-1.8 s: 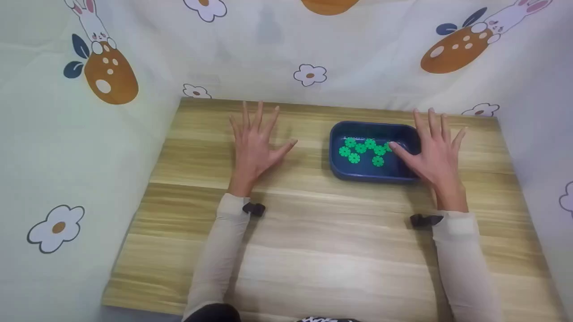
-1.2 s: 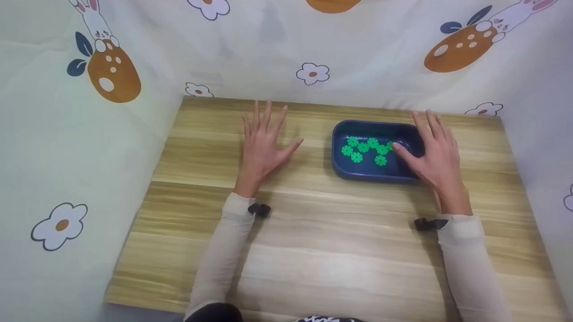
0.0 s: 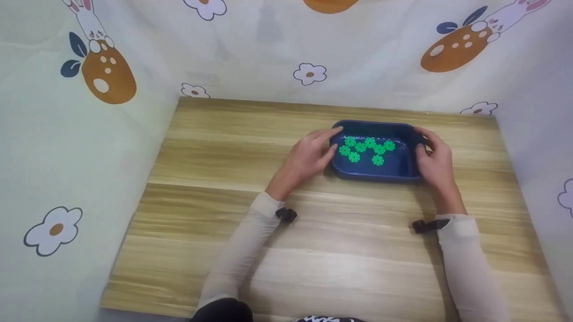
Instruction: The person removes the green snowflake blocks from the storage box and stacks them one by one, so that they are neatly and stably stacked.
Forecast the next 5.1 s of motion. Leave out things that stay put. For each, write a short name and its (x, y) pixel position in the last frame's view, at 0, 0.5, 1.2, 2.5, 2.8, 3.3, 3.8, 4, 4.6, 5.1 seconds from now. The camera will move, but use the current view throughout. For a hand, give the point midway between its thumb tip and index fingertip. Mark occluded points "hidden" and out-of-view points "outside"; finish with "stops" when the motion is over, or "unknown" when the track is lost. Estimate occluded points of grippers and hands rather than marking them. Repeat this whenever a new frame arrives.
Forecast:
green snowflake block: (344, 150) (344, 150) hidden hidden hidden hidden hidden (356, 146) (344, 141) (333, 140)
left hand: (336, 140) (348, 149) (341, 152) (346, 150) (348, 152) (351, 151) (355, 147) (355, 145) (346, 143) (333, 143)

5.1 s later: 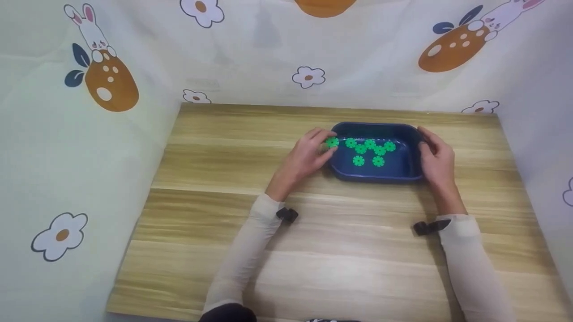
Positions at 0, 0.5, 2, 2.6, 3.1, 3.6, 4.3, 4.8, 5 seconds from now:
green snowflake block: (332, 142) (312, 143) (296, 154) stops
left hand: (333, 145) (312, 146) (296, 157) (326, 155) (350, 155) (363, 159) (358, 163) stops

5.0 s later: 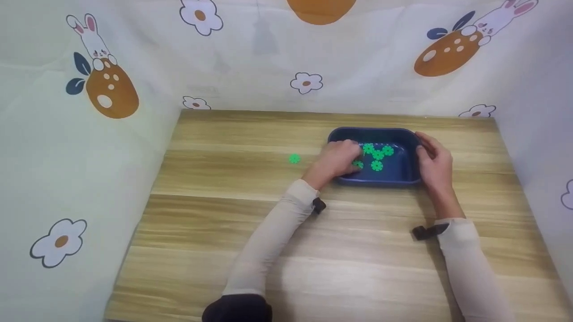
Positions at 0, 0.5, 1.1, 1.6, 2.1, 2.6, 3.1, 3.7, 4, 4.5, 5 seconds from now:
green snowflake block: (358, 165) (358, 165) (357, 162) (359, 158) (361, 150) (360, 142) (345, 144) (324, 143) (314, 142) (293, 151) (293, 157)
left hand: (356, 168) (356, 169) (354, 168) (358, 162) (366, 151) (360, 145) (344, 147) (325, 145) (314, 146) (293, 154) (293, 160)

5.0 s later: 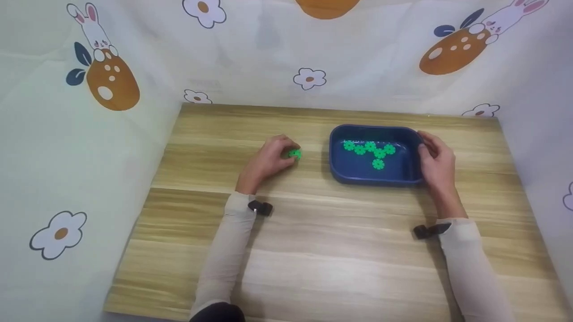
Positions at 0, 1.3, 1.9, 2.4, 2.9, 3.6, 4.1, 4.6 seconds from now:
left hand: (295, 157) (296, 160) (303, 153) (325, 146) (344, 146) (356, 149) (348, 149) (346, 151)

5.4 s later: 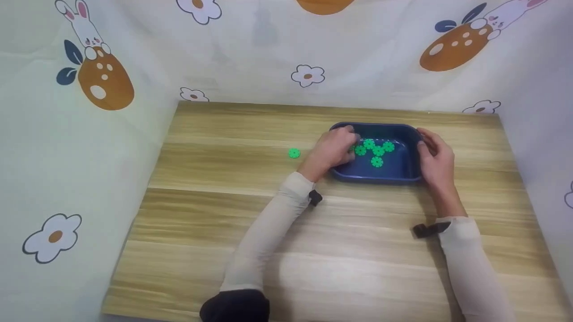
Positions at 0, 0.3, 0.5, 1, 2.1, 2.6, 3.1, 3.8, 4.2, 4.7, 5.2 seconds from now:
green snowflake block: hidden (353, 144) (353, 142) (348, 163) (348, 163) (348, 163) hidden hidden (352, 148) (336, 146) (326, 146)
left hand: (350, 151) (354, 149) (355, 147) (353, 143) (345, 165) (347, 164) (347, 163) (352, 155) (353, 153) (338, 153) (329, 152)

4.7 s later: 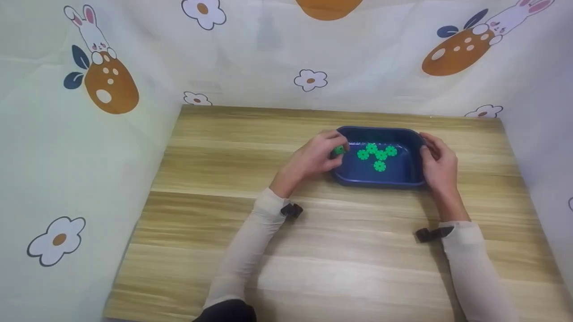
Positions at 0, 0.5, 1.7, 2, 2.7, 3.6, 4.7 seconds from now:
green snowflake block: (338, 150) (329, 150) (296, 152) (296, 155) (297, 156) (297, 157) hidden
left hand: (341, 157) (332, 156) (296, 156) (295, 159) (298, 160) (297, 160) (318, 148)

